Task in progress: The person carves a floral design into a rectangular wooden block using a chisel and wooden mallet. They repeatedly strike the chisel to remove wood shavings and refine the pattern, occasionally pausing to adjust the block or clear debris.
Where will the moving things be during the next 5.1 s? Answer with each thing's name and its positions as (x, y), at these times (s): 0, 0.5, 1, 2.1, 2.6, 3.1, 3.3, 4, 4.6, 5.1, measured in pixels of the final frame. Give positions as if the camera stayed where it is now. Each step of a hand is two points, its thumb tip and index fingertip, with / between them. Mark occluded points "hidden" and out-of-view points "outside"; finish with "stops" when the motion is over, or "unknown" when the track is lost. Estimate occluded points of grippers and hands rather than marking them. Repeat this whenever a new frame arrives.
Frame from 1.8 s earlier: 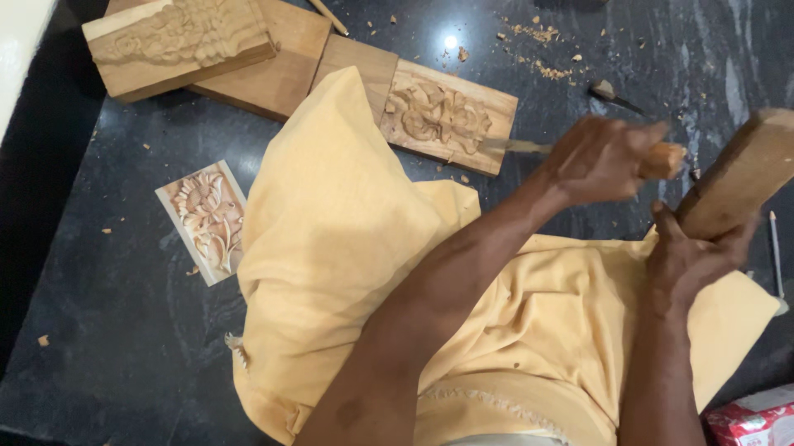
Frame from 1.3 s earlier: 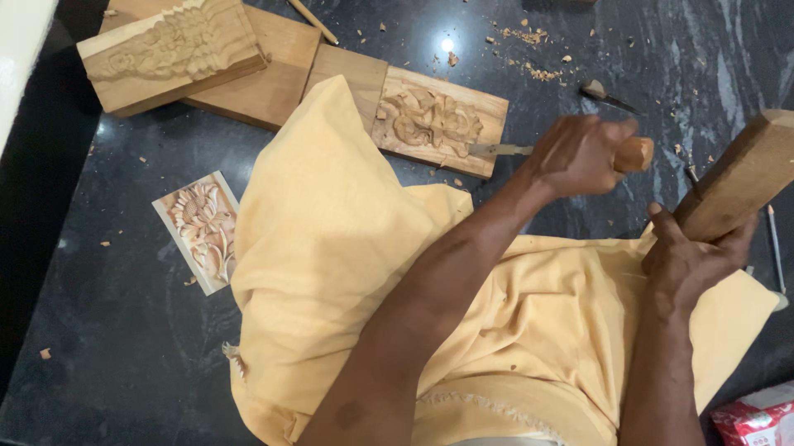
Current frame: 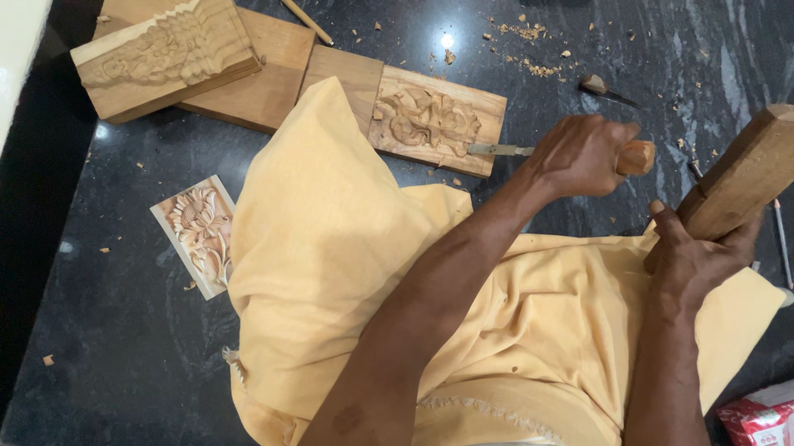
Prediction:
wooden-handled chisel: (563, 154) (561, 152) (571, 156) (562, 151) (565, 150) (563, 152) (563, 151) (563, 151) (560, 151) (576, 144)
wooden mallet: (732, 183) (714, 176) (719, 176) (713, 180) (714, 180) (712, 180) (712, 180) (712, 181) (694, 174) (721, 196)
left hand: (609, 170)/(629, 142) (606, 166)/(626, 147) (628, 182)/(649, 172) (603, 164)/(631, 132) (607, 165)/(628, 143) (606, 166)/(628, 137) (606, 165)/(624, 146) (606, 168)/(630, 141) (601, 159)/(615, 149) (616, 160)/(640, 155)
right hand: (653, 211)/(727, 194) (630, 200)/(702, 182) (639, 196)/(714, 178) (639, 203)/(706, 187) (639, 205)/(709, 184) (642, 204)/(708, 188) (640, 202)/(711, 185) (641, 206)/(705, 191) (628, 201)/(706, 172) (659, 197)/(730, 180)

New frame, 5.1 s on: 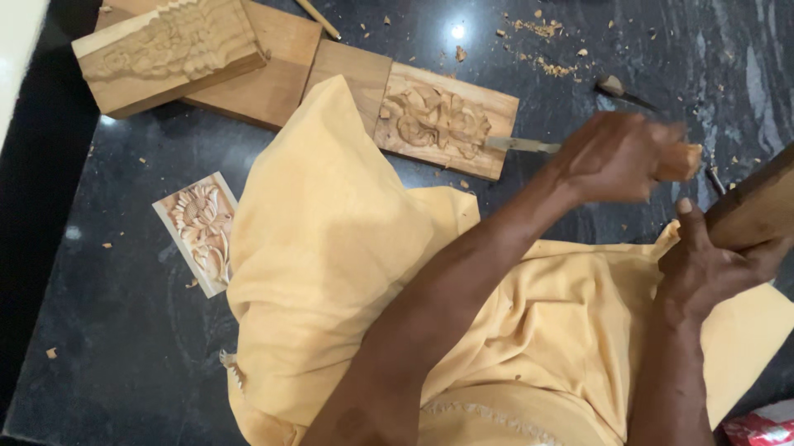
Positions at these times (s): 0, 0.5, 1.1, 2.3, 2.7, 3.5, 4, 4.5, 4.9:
wooden-handled chisel: (593, 152) (578, 155) (581, 154) (570, 144) (568, 148) (569, 148) (566, 152) (559, 154) (556, 154)
wooden mallet: (746, 213) (737, 202) (737, 207) (726, 170) (728, 194) (732, 177) (735, 179) (734, 199) (711, 184)
left hand: (635, 170)/(660, 166) (622, 170)/(647, 144) (624, 173)/(652, 146) (621, 160)/(630, 136) (614, 161)/(628, 140) (622, 159)/(633, 142) (620, 172)/(634, 139) (604, 172)/(629, 134) (599, 170)/(623, 143)
right hand: (678, 211)/(755, 197) (661, 217)/(743, 201) (661, 218)/(743, 203) (660, 195)/(730, 181) (661, 191)/(717, 184) (650, 208)/(745, 181) (662, 215)/(745, 202) (648, 207)/(742, 190) (626, 210)/(709, 186)

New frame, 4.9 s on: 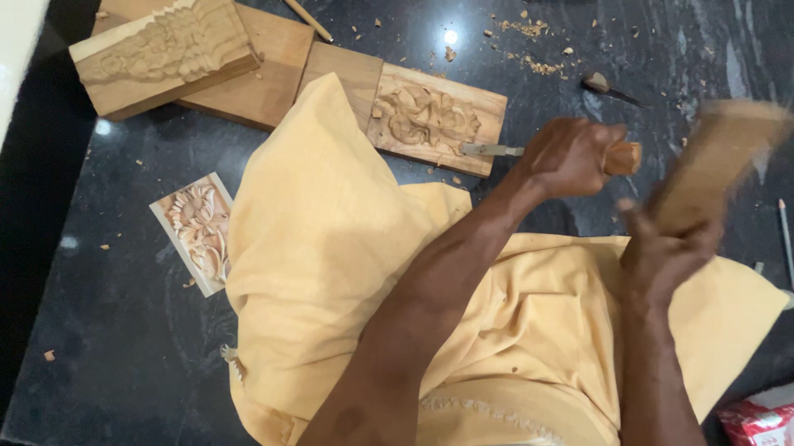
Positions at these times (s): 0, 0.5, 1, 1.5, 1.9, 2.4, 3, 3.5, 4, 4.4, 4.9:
wooden mallet: (703, 180) (723, 180) (705, 168) (691, 145) (712, 168) (731, 166) (667, 169) (728, 178) (682, 171) (705, 167) (709, 168)
left hand: (595, 168)/(618, 142) (614, 172)/(642, 143) (616, 154)/(623, 127) (602, 146)/(616, 125) (599, 144)/(617, 120) (611, 151)/(627, 131) (594, 156)/(611, 138) (622, 169)/(639, 161) (607, 160)/(621, 140) (597, 156)/(617, 142) (607, 154)/(621, 136)
right hand: (622, 206)/(702, 182) (643, 204)/(707, 187) (632, 197)/(729, 175) (641, 181)/(695, 161) (637, 177)/(694, 150) (656, 203)/(737, 174) (611, 203)/(681, 170) (650, 202)/(740, 175) (620, 205)/(707, 176) (614, 199)/(694, 173) (627, 205)/(713, 177)

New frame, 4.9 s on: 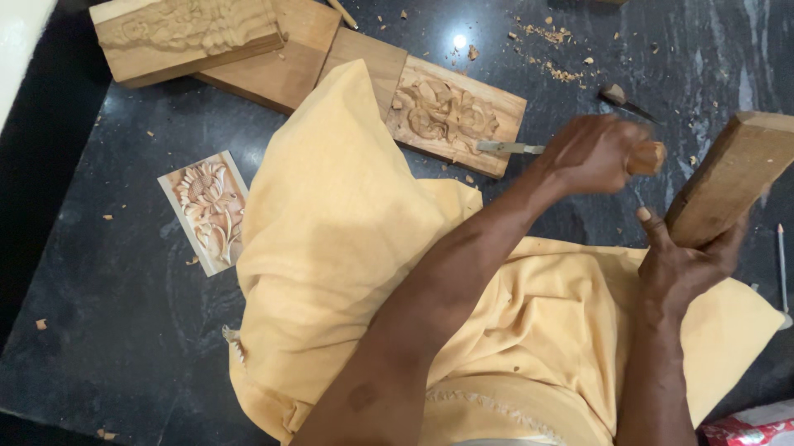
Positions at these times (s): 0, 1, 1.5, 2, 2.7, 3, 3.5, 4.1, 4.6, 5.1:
wooden-handled chisel: (572, 152) (568, 150) (564, 148) (586, 176) (575, 157) (569, 157) (582, 161) (563, 162) (574, 162) (564, 160)
wooden mallet: (721, 188) (689, 188) (712, 193) (733, 201) (731, 213) (686, 195) (759, 219) (702, 215) (730, 219) (731, 239)
left hand: (621, 166)/(636, 150) (608, 169)/(628, 154) (609, 171)/(621, 156) (644, 196)/(645, 192) (632, 183)/(640, 154) (626, 180)/(635, 156) (627, 184)/(639, 174) (611, 189)/(621, 169) (623, 185)/(625, 179) (617, 190)/(623, 166)
right hand: (637, 218)/(724, 197) (618, 215)/(702, 187) (616, 214)/(689, 193) (652, 218)/(712, 203) (641, 233)/(738, 215) (634, 221)/(722, 189) (672, 235)/(752, 226) (620, 237)/(701, 219) (636, 236)/(703, 227) (623, 249)/(706, 236)

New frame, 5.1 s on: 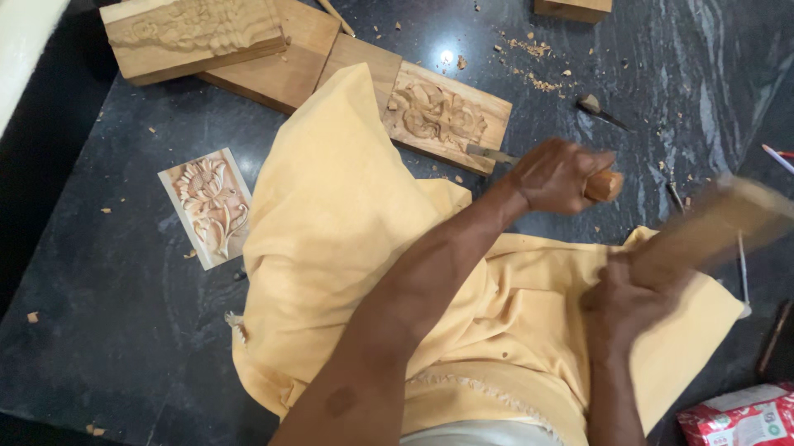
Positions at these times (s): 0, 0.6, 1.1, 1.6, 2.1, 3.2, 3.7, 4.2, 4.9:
wooden-handled chisel: (546, 167) (551, 167) (571, 174) (636, 163) (705, 262) hidden hidden hidden (644, 387)
wooden mallet: (695, 239) (660, 226) (573, 170) (581, 171) (597, 187) stops
left hand: (594, 195)/(599, 173) (598, 196)/(598, 189) (618, 210)/(619, 187) (689, 197)/(679, 155) (303, 68)/(285, 45) (343, 243)/(341, 227) (334, 247)/(330, 229) (302, 223)/(299, 203) (282, 255)/(280, 231)
right hand: (600, 249)/(673, 237) (588, 242)/(643, 229) (556, 188)/(572, 174) (562, 198)/(573, 190) (707, 253)/(711, 254) (621, 362)/(622, 361) (632, 355)/(634, 355) (619, 359)/(620, 360) (628, 375)/(628, 377)

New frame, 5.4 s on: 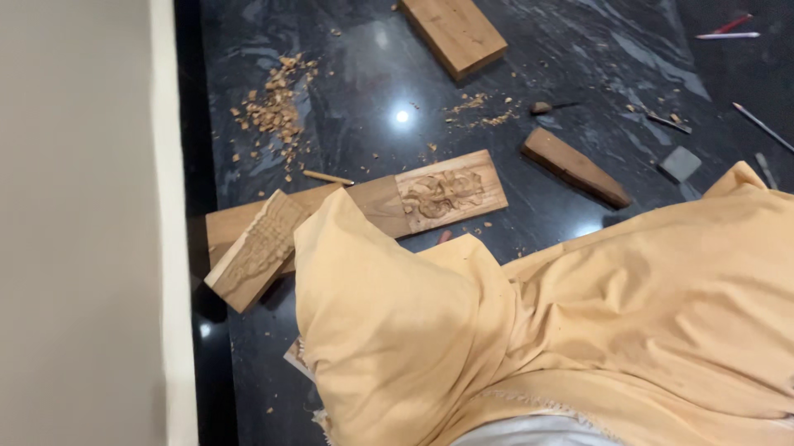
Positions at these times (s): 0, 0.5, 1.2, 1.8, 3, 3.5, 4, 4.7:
wooden-handled chisel: hidden hidden (504, 156) (550, 200) (526, 195) (395, 250) (337, 217) (396, 234)
wooden mallet: (573, 167) (573, 167) (573, 167) (568, 168) (663, 219) (651, 217) (633, 217) (644, 216)
printed floral design picture: (298, 357) (269, 386) (277, 383) stops
left hand: (318, 372)/(307, 350) (308, 384)/(296, 360) (497, 164)/(437, 117) (606, 203)/(614, 164) (590, 198)/(573, 194) (442, 252)/(439, 251) (390, 220)/(384, 219) (433, 239)/(429, 227)
right hand: (745, 303)/(748, 305) (773, 188)/(781, 188) (525, 188)/(517, 186) (567, 178)/(575, 162) (629, 250)/(654, 232) (614, 240)/(633, 223) (598, 241)/(623, 219) (610, 247)/(635, 224)

